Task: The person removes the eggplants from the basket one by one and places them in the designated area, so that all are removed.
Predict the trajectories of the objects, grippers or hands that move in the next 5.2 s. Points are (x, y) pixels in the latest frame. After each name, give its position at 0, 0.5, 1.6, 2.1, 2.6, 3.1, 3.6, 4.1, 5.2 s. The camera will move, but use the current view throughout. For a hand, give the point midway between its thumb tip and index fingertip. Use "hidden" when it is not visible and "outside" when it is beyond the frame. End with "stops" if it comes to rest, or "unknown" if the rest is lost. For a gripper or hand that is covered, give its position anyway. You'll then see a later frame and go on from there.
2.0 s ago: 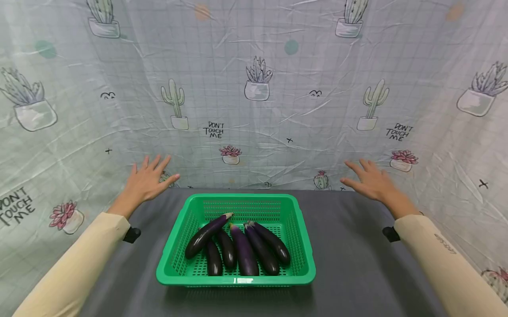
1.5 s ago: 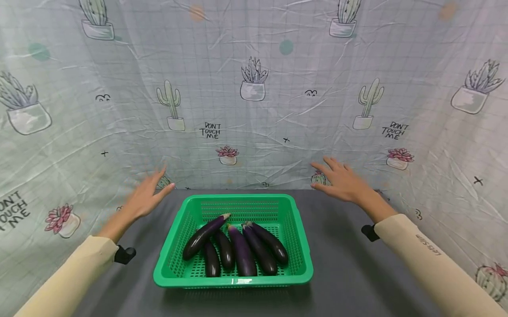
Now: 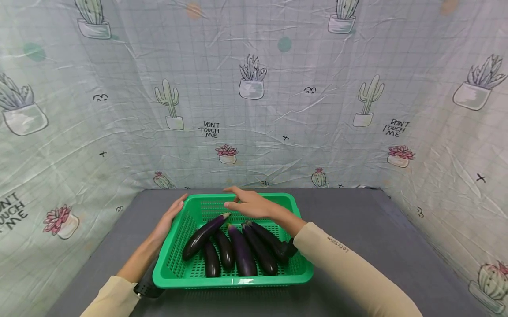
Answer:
dark purple eggplant: (202, 236) (202, 236) (201, 235) (205, 222) (214, 212) (221, 201) (235, 197) (252, 191) (296, 184)
right hand: (221, 198) (211, 210) (203, 215) (204, 207) (209, 200) (215, 188) (230, 182) (247, 177) (294, 171)

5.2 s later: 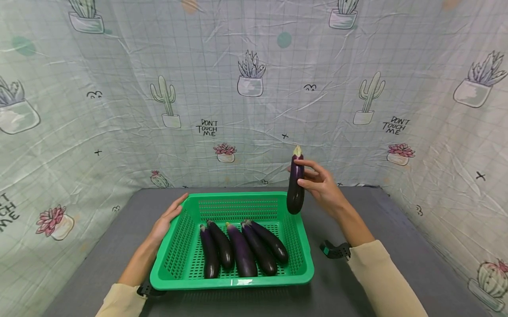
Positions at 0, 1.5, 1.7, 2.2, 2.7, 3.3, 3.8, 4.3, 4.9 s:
dark purple eggplant: (296, 183) (321, 197) (323, 200) (322, 203) (320, 209) (322, 210) (319, 210) stops
right hand: (294, 170) (318, 189) (319, 193) (319, 196) (317, 200) (318, 201) (315, 206) (314, 207) (312, 210)

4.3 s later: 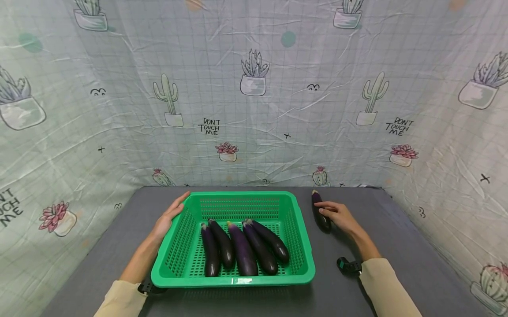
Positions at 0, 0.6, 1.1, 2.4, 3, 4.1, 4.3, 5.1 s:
right hand: (316, 207) (314, 211) (314, 211) (314, 208) (320, 195) (301, 191) (298, 192) (253, 186)

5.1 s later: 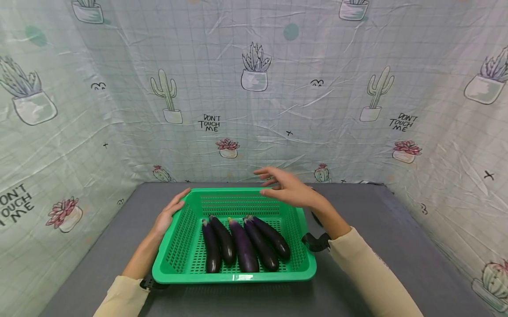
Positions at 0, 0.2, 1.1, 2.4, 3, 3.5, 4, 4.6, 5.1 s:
dark purple eggplant: (212, 246) (212, 246) (212, 246) (212, 246) (207, 247) (207, 247) (205, 246) (201, 237) (202, 221)
right hand: (255, 183) (245, 185) (217, 203) (197, 232) (194, 239) (193, 247) (194, 247) (194, 233) (196, 216)

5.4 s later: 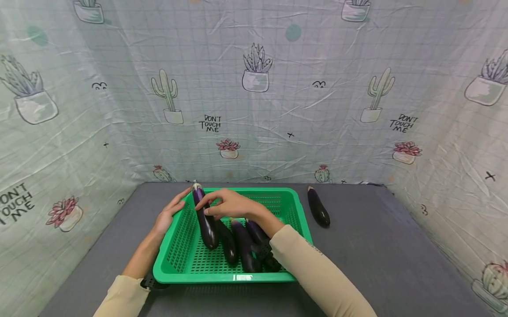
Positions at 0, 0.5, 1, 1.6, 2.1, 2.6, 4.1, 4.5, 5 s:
dark purple eggplant: (205, 217) (207, 207) (212, 198) (226, 190) (243, 183) (259, 183) (291, 189) (303, 186) (320, 181)
right hand: (198, 212) (200, 204) (205, 197) (221, 190) (238, 184) (254, 185) (289, 193) (303, 191) (317, 186)

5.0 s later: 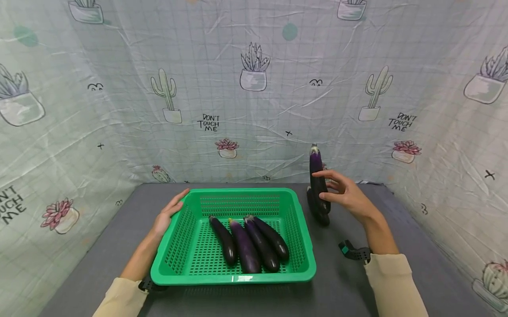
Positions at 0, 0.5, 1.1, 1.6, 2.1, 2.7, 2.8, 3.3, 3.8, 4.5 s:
dark purple eggplant: (318, 180) (325, 183) (330, 188) (332, 195) (332, 199) (330, 203) (329, 203) (329, 203) (329, 203) (324, 206)
right hand: (315, 186) (322, 186) (326, 191) (327, 198) (327, 201) stops

